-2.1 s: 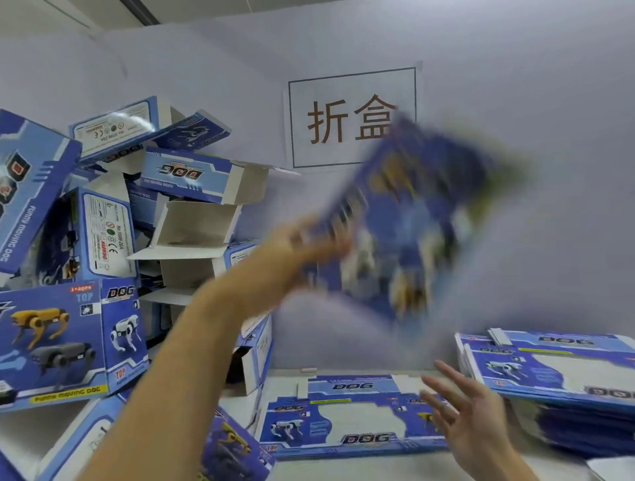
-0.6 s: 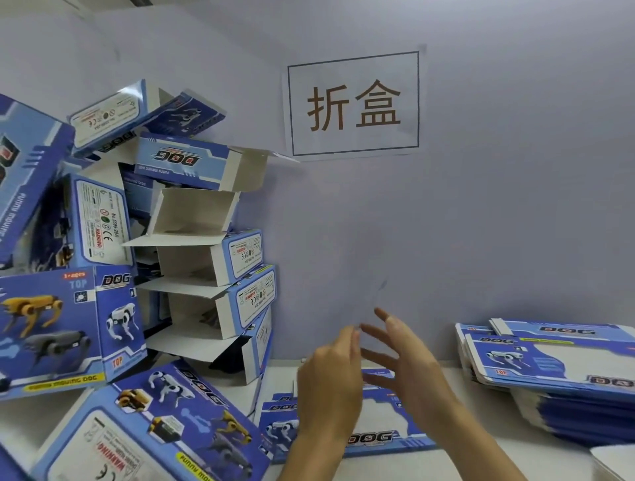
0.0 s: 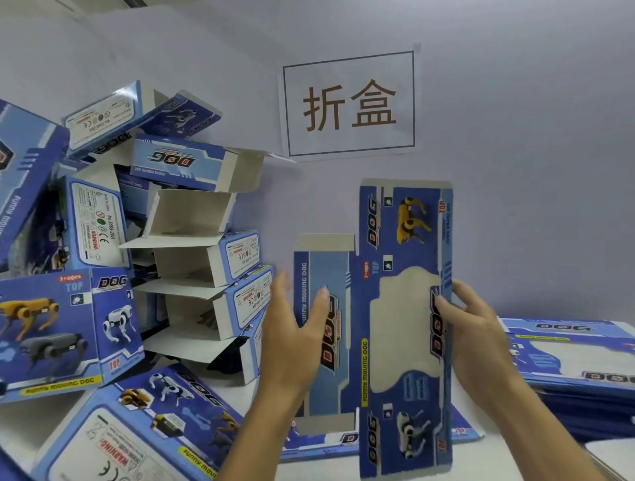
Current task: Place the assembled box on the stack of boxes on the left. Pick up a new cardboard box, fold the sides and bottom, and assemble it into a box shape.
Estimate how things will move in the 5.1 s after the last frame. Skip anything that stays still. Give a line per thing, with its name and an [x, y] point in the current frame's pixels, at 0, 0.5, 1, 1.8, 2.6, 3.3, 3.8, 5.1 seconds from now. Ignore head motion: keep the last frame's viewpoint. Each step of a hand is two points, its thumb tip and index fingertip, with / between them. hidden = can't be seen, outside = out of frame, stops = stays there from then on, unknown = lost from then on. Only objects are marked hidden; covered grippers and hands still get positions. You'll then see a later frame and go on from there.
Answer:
blue robot dog box: [382, 332] [379, 366] [364, 349] [378, 340] [369, 358] [373, 370] [370, 369] [374, 374]
left hand: [328, 289]/[307, 267] [376, 297]/[363, 269] [349, 295]/[347, 294] [386, 342]/[357, 282] [371, 297]/[326, 245] [319, 292]/[319, 252] [331, 292]/[332, 283] [333, 279]/[333, 289]
right hand: [433, 292]/[419, 279] [399, 295]/[360, 286] [420, 291]/[388, 277] [373, 298]/[371, 273] [380, 296]/[407, 246] [401, 292]/[399, 249] [404, 287]/[387, 288] [391, 285]/[390, 287]

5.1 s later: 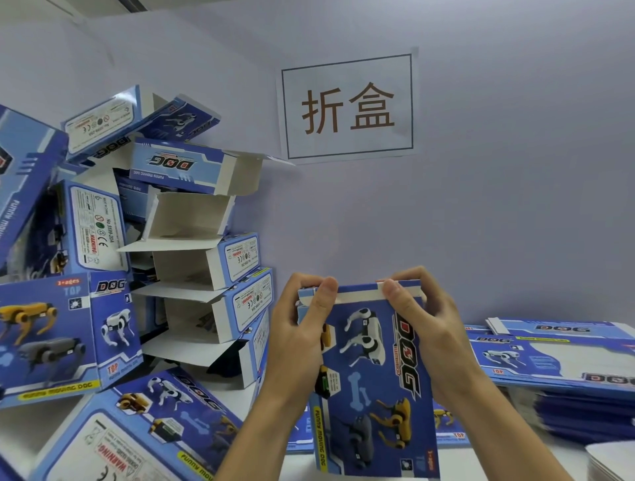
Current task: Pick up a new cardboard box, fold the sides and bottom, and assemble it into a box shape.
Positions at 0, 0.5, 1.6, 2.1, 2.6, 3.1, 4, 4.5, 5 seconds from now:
blue robot dog box: [371, 379] [375, 379] [375, 375] [352, 348] [338, 271] [342, 371] [360, 419] [363, 421] [367, 419]
left hand: [331, 283]/[331, 293] [338, 276]/[335, 290] [358, 318]/[350, 294] [309, 279]/[291, 259] [285, 288]/[270, 303] [322, 298]/[307, 273] [329, 328]/[308, 290] [331, 321]/[329, 341] [361, 351]/[353, 328]
right hand: [389, 288]/[388, 290] [389, 287]/[396, 297] [397, 300]/[388, 290] [376, 291]/[389, 263] [352, 303]/[341, 310] [375, 357]/[380, 301] [377, 342]/[389, 296] [401, 314]/[371, 343] [380, 361]/[374, 326]

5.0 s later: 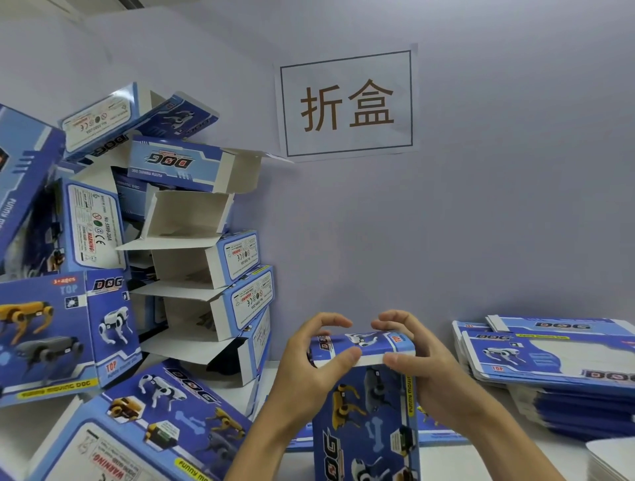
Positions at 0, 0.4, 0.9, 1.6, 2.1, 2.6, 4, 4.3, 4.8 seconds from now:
blue robot dog box: [367, 417] [368, 413] [396, 358] [365, 405] [374, 406] [364, 379] [400, 371] [250, 42] hidden
left hand: [360, 348]/[353, 326] [361, 333]/[345, 312] [370, 339]/[347, 316] [325, 297]/[311, 320] [311, 308]/[310, 310] [320, 311]/[318, 349] [343, 329]/[359, 334] [222, 61]/[264, 84] [382, 374]/[365, 341]
right hand: [380, 358]/[374, 323] [371, 375]/[380, 305] [435, 305]/[450, 274] [381, 333]/[394, 317] [400, 312]/[400, 304] [399, 311]/[396, 309] [446, 355]/[453, 356] [422, 382]/[408, 378] [410, 397]/[394, 384]

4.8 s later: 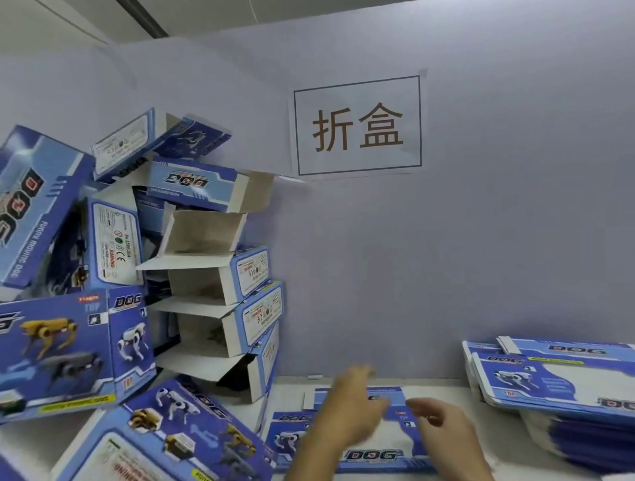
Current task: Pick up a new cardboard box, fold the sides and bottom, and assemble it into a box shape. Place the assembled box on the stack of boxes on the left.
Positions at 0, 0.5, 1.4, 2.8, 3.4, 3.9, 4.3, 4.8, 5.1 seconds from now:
blue robot dog box: [377, 436] [363, 438] [376, 350] [403, 370] [404, 387] [385, 368] [403, 368] [401, 368] [399, 380]
left hand: [391, 396]/[374, 361] [387, 466]/[363, 445] [334, 322]/[333, 319] [365, 342]/[342, 331] [417, 360]/[369, 287] [378, 335]/[337, 300] [406, 350]/[351, 305] [394, 341]/[334, 287] [401, 340]/[363, 305]
right hand: [420, 420]/[403, 406] [428, 408]/[413, 391] [433, 329]/[428, 309] [459, 314]/[444, 320] [422, 316]/[422, 319] [403, 312]/[404, 298] [400, 361]/[399, 308] [407, 332]/[394, 311] [404, 314]/[418, 282]

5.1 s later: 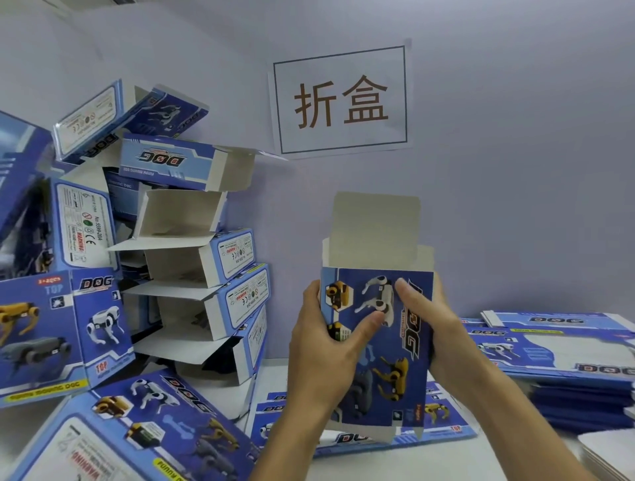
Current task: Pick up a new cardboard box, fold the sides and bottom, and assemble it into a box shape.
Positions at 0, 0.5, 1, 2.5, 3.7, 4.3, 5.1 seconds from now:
blue robot dog box: [377, 345] [379, 321] [385, 348] [366, 367] [364, 369] [387, 335] [408, 407]
left hand: [384, 312]/[348, 281] [368, 273]/[351, 288] [378, 311]/[347, 289] [305, 285]/[320, 275] [276, 264]/[299, 241] [306, 247]/[322, 241] [319, 311]/[329, 310]
right hand: [388, 287]/[403, 257] [398, 291]/[423, 251] [405, 282]/[430, 253] [387, 272]/[381, 267] [390, 288]/[381, 247] [446, 239]/[418, 253] [401, 282]/[366, 313]

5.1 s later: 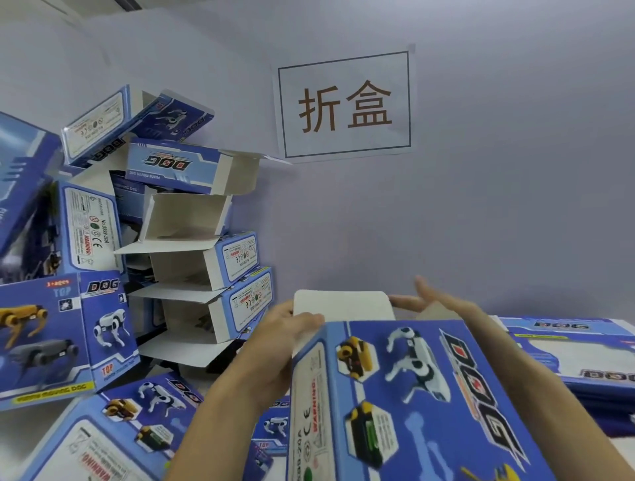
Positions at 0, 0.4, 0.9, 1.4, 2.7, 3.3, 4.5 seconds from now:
blue robot dog box: [412, 412] [417, 419] [412, 418] [414, 418] [367, 363] [363, 369] [363, 367]
left hand: [323, 315]/[333, 314] [345, 319]/[346, 308] [339, 317]/[344, 308] [334, 304]/[335, 307] [344, 283]/[342, 291] [312, 285]/[308, 247] [330, 284]/[339, 279]
right hand: [405, 286]/[369, 317] [385, 312]/[378, 301] [389, 319]/[378, 306] [384, 317]/[373, 307] [374, 313]/[380, 275] [393, 285]/[383, 254] [391, 301]/[381, 293]

